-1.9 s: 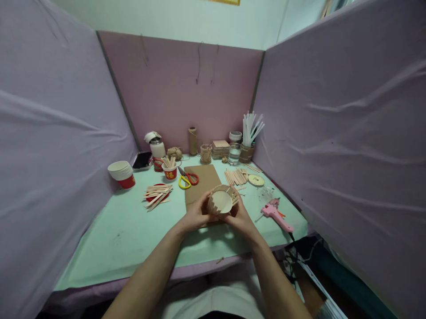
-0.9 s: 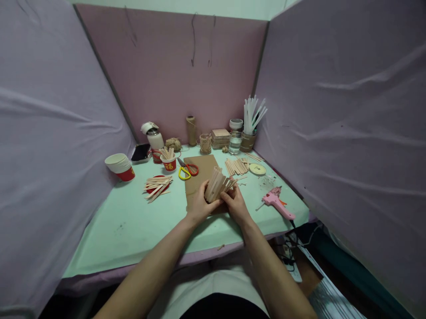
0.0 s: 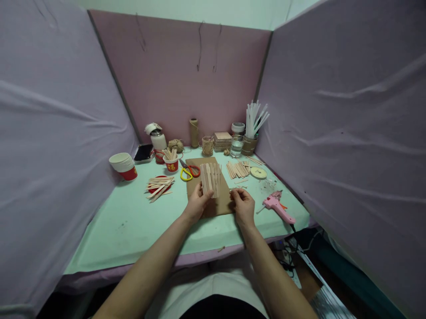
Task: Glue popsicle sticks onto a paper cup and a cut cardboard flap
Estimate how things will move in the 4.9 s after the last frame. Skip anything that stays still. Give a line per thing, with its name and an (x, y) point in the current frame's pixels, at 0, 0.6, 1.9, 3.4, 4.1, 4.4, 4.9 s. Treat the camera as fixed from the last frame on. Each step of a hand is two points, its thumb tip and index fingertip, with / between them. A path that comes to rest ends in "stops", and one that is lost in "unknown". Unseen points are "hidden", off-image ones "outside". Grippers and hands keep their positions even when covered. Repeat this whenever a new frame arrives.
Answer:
paper cup covered with popsicle sticks: (210, 180) (214, 184) (215, 187) (213, 191) (213, 190) (215, 192) (217, 191)
left hand: (213, 189)/(209, 180) (215, 191)/(215, 183) (221, 202)/(215, 185) (221, 207)/(204, 178) (218, 206)/(204, 177) (218, 209)/(209, 180) (220, 209)/(212, 181)
right hand: (233, 189)/(232, 193) (231, 188)/(226, 189) (224, 195)/(223, 189) (237, 175)/(240, 172) (237, 179)/(240, 177) (216, 202)/(223, 184) (218, 198)/(225, 179)

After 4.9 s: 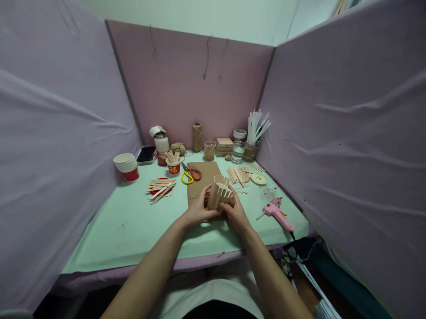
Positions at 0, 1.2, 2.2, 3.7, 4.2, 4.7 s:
paper cup covered with popsicle sticks: (220, 195) (206, 185) (190, 148) stops
right hand: (219, 202)/(226, 183) (210, 186)/(210, 178) (189, 151)/(193, 143) (215, 174)/(216, 176) stops

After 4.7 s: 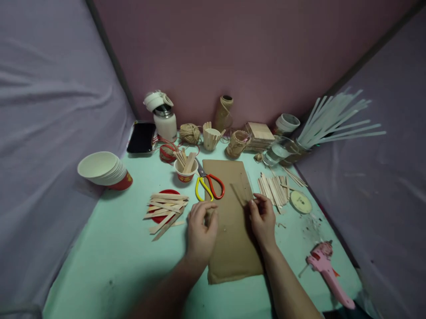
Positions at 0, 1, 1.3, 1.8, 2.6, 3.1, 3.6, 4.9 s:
clear plastic ruler: (240, 196) (237, 253) (240, 254) (240, 254) (244, 257) (245, 247) (241, 245) (239, 242)
left hand: (214, 211)/(217, 209) (218, 212)/(222, 209) (220, 213)/(223, 211) (226, 219)/(230, 217) (240, 248)/(242, 240) (229, 247)/(232, 251) (266, 287)/(261, 254) (270, 292)/(254, 247)
right hand: (251, 202)/(254, 196) (263, 243)/(263, 238) (275, 238)/(272, 238) (282, 237)/(277, 235) (265, 260)/(263, 248) (268, 253)/(268, 254) (268, 253)/(262, 242) (270, 256)/(263, 246)

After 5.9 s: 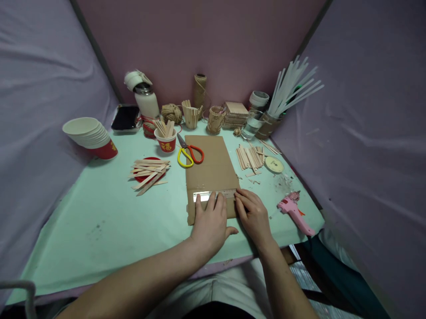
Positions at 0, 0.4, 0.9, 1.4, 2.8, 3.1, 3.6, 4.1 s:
wooden popsicle stick: hidden hidden hidden (255, 168) (247, 185) (254, 184) (249, 186) (250, 186)
left hand: (239, 227)/(227, 197) (238, 227)/(228, 198) (242, 229)/(229, 202) stops
right hand: (238, 199)/(233, 194) (238, 200)/(232, 195) (235, 202)/(229, 197) (254, 174)/(255, 173) (260, 180)/(254, 184) (260, 177)/(256, 182) (253, 180)/(252, 183) (254, 181)/(254, 185)

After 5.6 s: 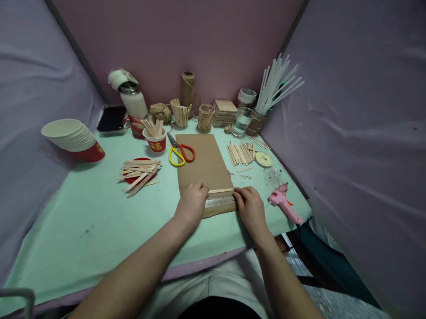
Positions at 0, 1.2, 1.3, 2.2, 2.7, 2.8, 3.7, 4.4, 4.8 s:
wooden popsicle stick: (219, 191) (215, 191) (215, 190) (208, 192) (208, 192) (207, 193) (216, 190) stops
left hand: (206, 192)/(207, 197) (198, 194)/(202, 197) (198, 194)/(201, 197) (230, 224)/(216, 194) (230, 221)/(216, 194) (231, 221)/(216, 194) (236, 219)/(220, 192) stops
right hand: (237, 192)/(232, 191) (234, 193)/(230, 188) (230, 195)/(225, 189) (228, 203)/(217, 194) (228, 203)/(217, 194) (227, 203)/(217, 194) (239, 198)/(233, 188) stops

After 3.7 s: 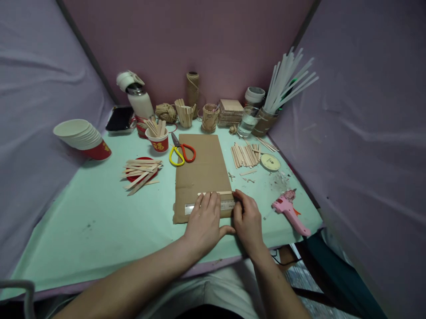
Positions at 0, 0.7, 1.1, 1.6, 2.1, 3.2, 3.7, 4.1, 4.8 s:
right hand: (239, 203)/(234, 191) (241, 203)/(236, 191) (240, 203)/(235, 191) (237, 202)/(231, 193) (231, 203)/(223, 191) (238, 201)/(233, 192) (234, 193)/(229, 182) (218, 162)/(214, 160) (232, 111)/(231, 111)

